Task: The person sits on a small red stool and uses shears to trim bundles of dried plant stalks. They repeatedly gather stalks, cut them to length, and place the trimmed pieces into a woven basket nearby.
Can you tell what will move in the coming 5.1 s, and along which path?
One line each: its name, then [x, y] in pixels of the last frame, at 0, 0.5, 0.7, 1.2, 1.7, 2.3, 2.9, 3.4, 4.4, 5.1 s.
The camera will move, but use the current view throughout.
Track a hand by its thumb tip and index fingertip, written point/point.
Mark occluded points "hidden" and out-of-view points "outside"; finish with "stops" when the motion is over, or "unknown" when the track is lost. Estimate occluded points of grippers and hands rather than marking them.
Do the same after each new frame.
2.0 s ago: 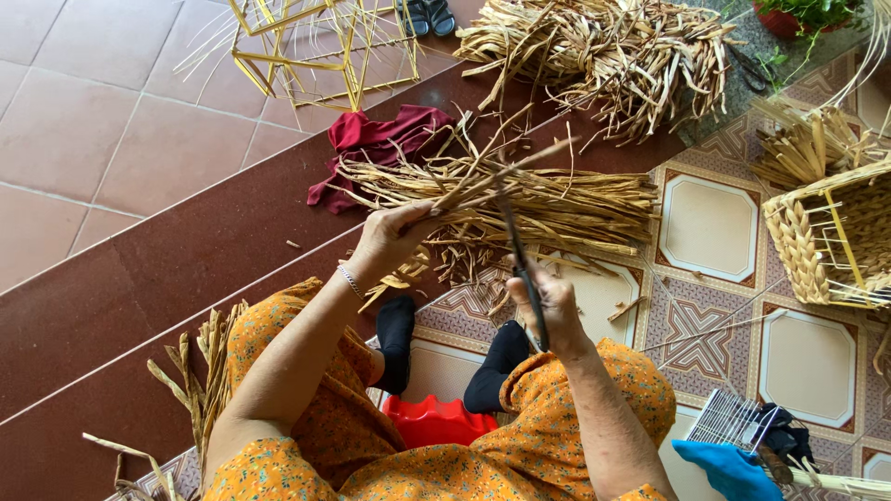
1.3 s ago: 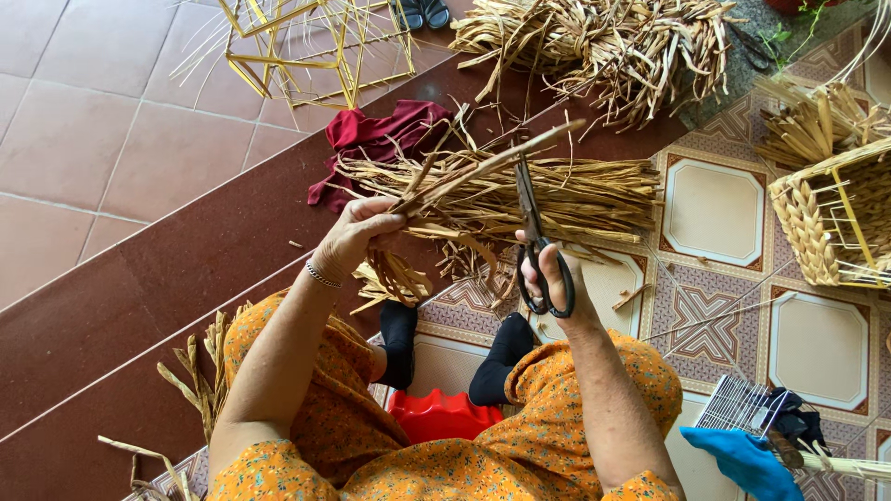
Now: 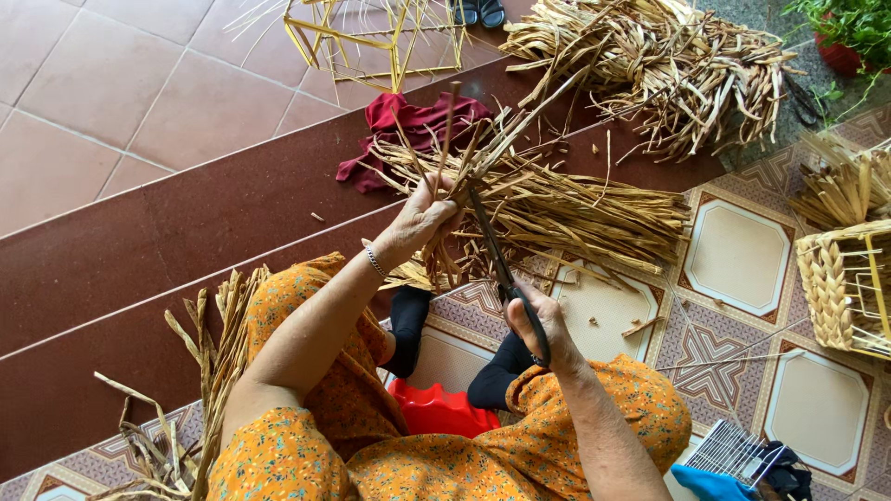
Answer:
black metal shears: [504, 276] [504, 281] [502, 278] [502, 265] [501, 262] [497, 280] [505, 269] [574, 263] [506, 263] [510, 265]
left hand: [452, 204]/[454, 188] [453, 205]/[459, 196] [450, 201]/[463, 205] [452, 200]/[457, 188] [454, 208]/[455, 199] [455, 206]/[469, 182] [452, 209]/[454, 166] [451, 192]/[453, 185] [454, 203]/[450, 181] [449, 200]/[457, 199]
right hand: [513, 306]/[505, 273] [494, 311]/[505, 267] [493, 306]/[506, 261] [488, 302]/[518, 253] [491, 300]/[521, 252] [488, 302]/[498, 266] [509, 290]/[494, 276] [591, 281]/[549, 253] [487, 305]/[523, 251] [492, 305]/[513, 249]

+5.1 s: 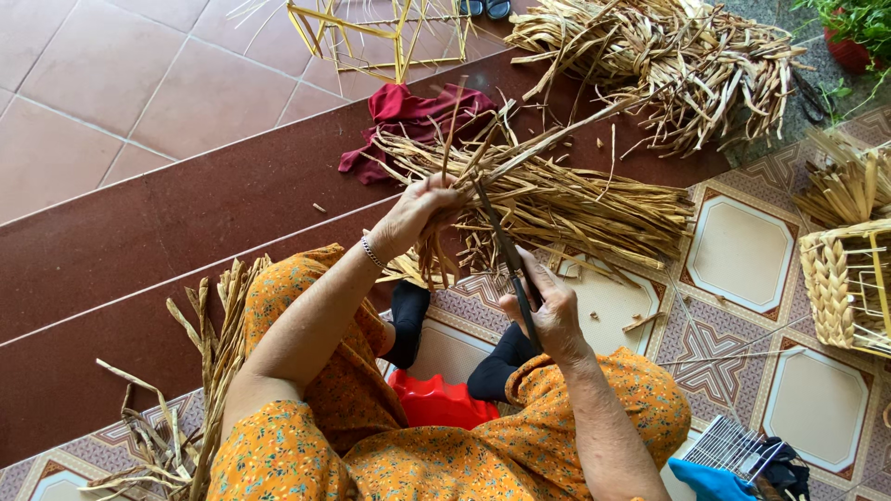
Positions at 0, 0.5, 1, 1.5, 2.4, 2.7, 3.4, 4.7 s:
black metal shears: [512, 262] [504, 258] [510, 259] [539, 268] [638, 248] [633, 256] [620, 270] [505, 329]
thin bundle of dried stalks: [454, 188] [452, 191] [452, 193] [447, 186] [150, 218] [128, 447] outside hidden
left hand: [451, 195]/[459, 194] [458, 192]/[458, 203] [459, 192]/[466, 189] [454, 184]/[458, 178] [100, 171]/[88, 189] [4, 499]/[42, 475] outside [510, 246]/[524, 221]
right hand: [493, 301]/[515, 245] [486, 303]/[516, 243] [492, 297]/[526, 247] [524, 290]/[525, 263] [659, 257]/[618, 249] [660, 249]/[622, 249] [639, 252]/[609, 260] [505, 338]/[505, 314]

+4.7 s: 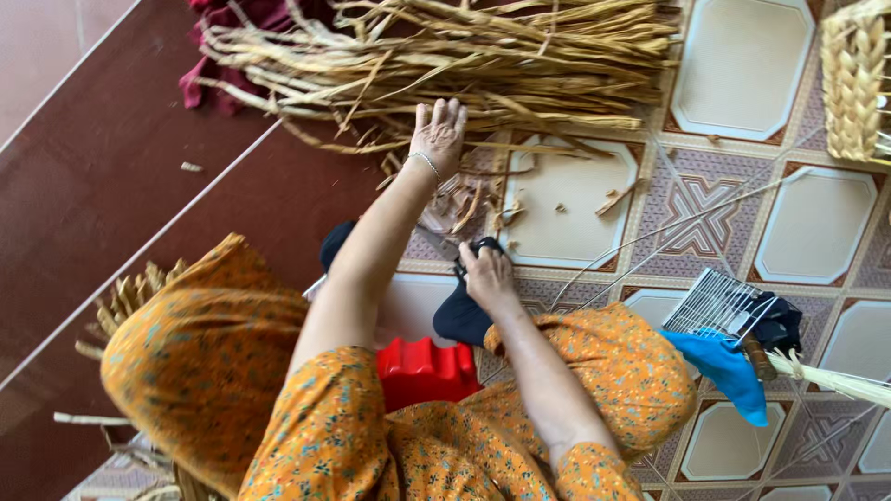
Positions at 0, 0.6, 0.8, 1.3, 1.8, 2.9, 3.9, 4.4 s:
thick bundle of dried stalks: [466, 117] [469, 142] [480, 174] [564, 199] [650, 308] [492, 278] [491, 275] [478, 272]
left hand: [449, 145]/[460, 102] [459, 170]/[456, 152] [481, 198]/[468, 183] [428, 255]/[420, 185] [317, 205]/[332, 164] [433, 345]/[458, 303] [444, 310]/[457, 273] [451, 317]/[468, 295]
right hand: [467, 269]/[462, 242] [481, 203]/[471, 209] [557, 182]/[501, 169] [642, 176]/[633, 147] [800, 298]/[796, 241] [669, 260]/[631, 184] [610, 213]/[555, 179] [572, 206]/[516, 205]

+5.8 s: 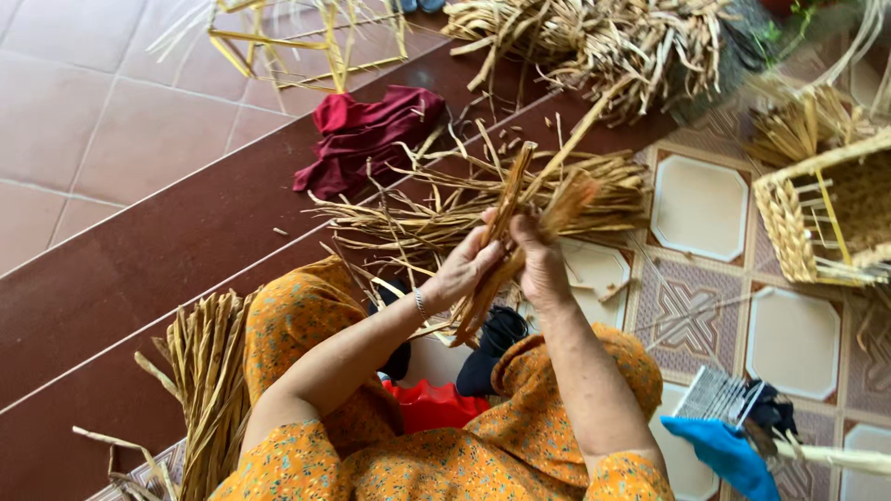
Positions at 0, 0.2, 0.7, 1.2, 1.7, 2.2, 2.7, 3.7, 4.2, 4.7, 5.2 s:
thick bundle of dried stalks: [512, 237] [516, 233] [522, 241] [552, 256] [527, 248] [521, 250] [510, 240] [519, 228] [638, 197] [602, 154] [485, 135]
left hand: [498, 246]/[509, 230] [496, 247]/[503, 236] [492, 258]/[498, 262] [478, 262]/[491, 256] [493, 266]/[507, 257] [498, 269]/[506, 256] [495, 264]/[504, 258] [503, 291]/[510, 275] [470, 288]/[465, 273] [440, 213]/[440, 103] [459, 182]/[457, 143]
right hand: [519, 221]/[504, 213] [512, 220]/[513, 211] [551, 206]/[541, 202] [616, 195]/[612, 189] [538, 219]/[531, 214] [535, 223]/[527, 213] [536, 222]/[521, 192] [507, 225]/[499, 218] [759, 164]/[713, 162] [682, 111]/[665, 94] [485, 138]/[453, 114]

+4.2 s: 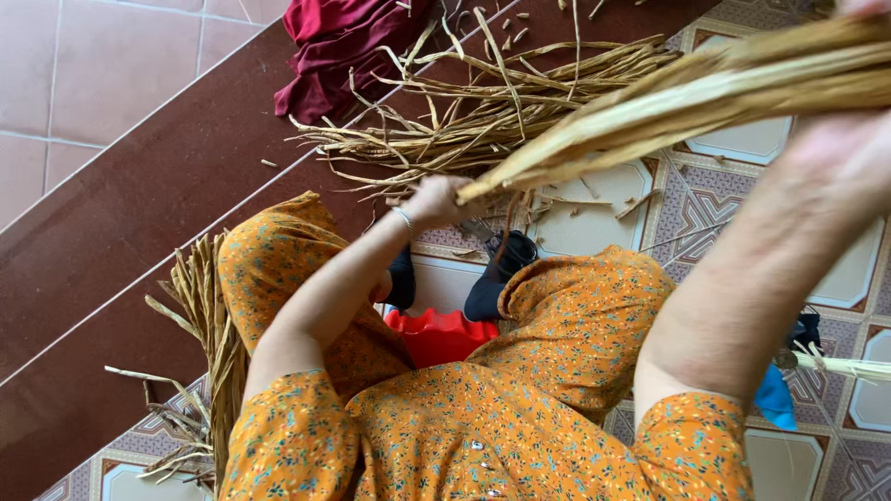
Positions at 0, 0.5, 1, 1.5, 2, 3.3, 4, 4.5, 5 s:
black metal shears: [501, 245] [501, 245] [501, 245] [501, 245] [508, 232] hidden hidden [708, 203] [865, 255]
thick bundle of dried stalks: [682, 97] [643, 38] [483, 19] [438, 93] [415, 131] [445, 177] [440, 176] [451, 180] [447, 173]
left hand: [479, 213]/[474, 197] [434, 131]/outside [451, 90]/[447, 33] unknown
right hand: [870, 40]/[798, 42] outside [480, 23]/outside [516, 249]/[524, 231] [511, 264]/[509, 230] [510, 233]/[500, 211] [509, 230]/[492, 231] [512, 222]/[505, 238] [545, 214]/[526, 208]

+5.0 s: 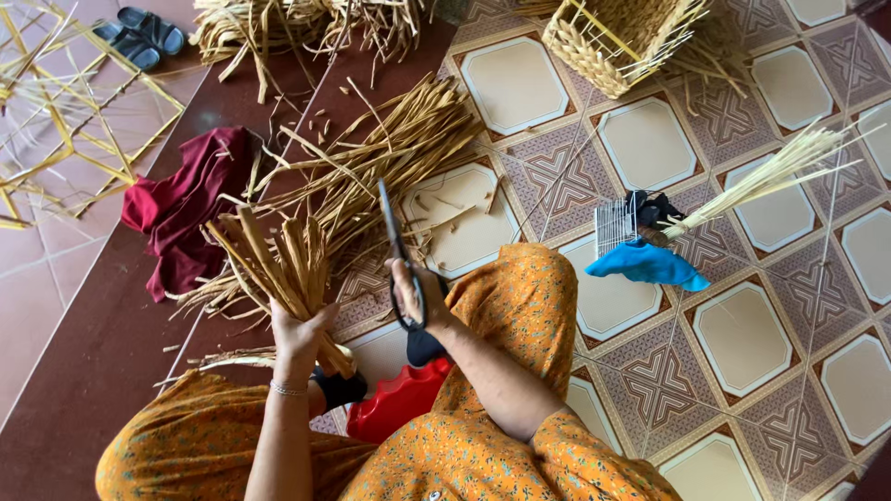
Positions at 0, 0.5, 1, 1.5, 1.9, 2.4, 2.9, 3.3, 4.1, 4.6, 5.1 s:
black metal shears: [400, 256] [358, 284] [321, 310] [323, 313] [331, 308] [308, 298] [282, 314] [288, 304] [275, 329] [282, 322] [293, 313]
thick bundle of dried stalks: [295, 285] [290, 289] [278, 293] [283, 293] [286, 291] [292, 279] [304, 265] [309, 259] [287, 262] [280, 270] [297, 268]
left hand: [333, 305]/[315, 288] [313, 297]/[321, 296] [310, 295]/[313, 299] [315, 297]/[319, 300] [314, 294]/[321, 296] [304, 284]/[323, 292] [312, 276]/[329, 276] [321, 278]/[340, 277] [326, 295]/[288, 253] [305, 286]/[321, 281] [335, 284]/[330, 274]
right hand: [399, 264]/[387, 266] [382, 295]/[370, 280] [377, 305]/[358, 286] [372, 307]/[363, 285] [378, 303]/[369, 301] [385, 296]/[368, 260] [362, 295]/[356, 262] [366, 281]/[359, 264] [371, 295]/[350, 266] [376, 294]/[359, 267] [373, 297]/[366, 274]

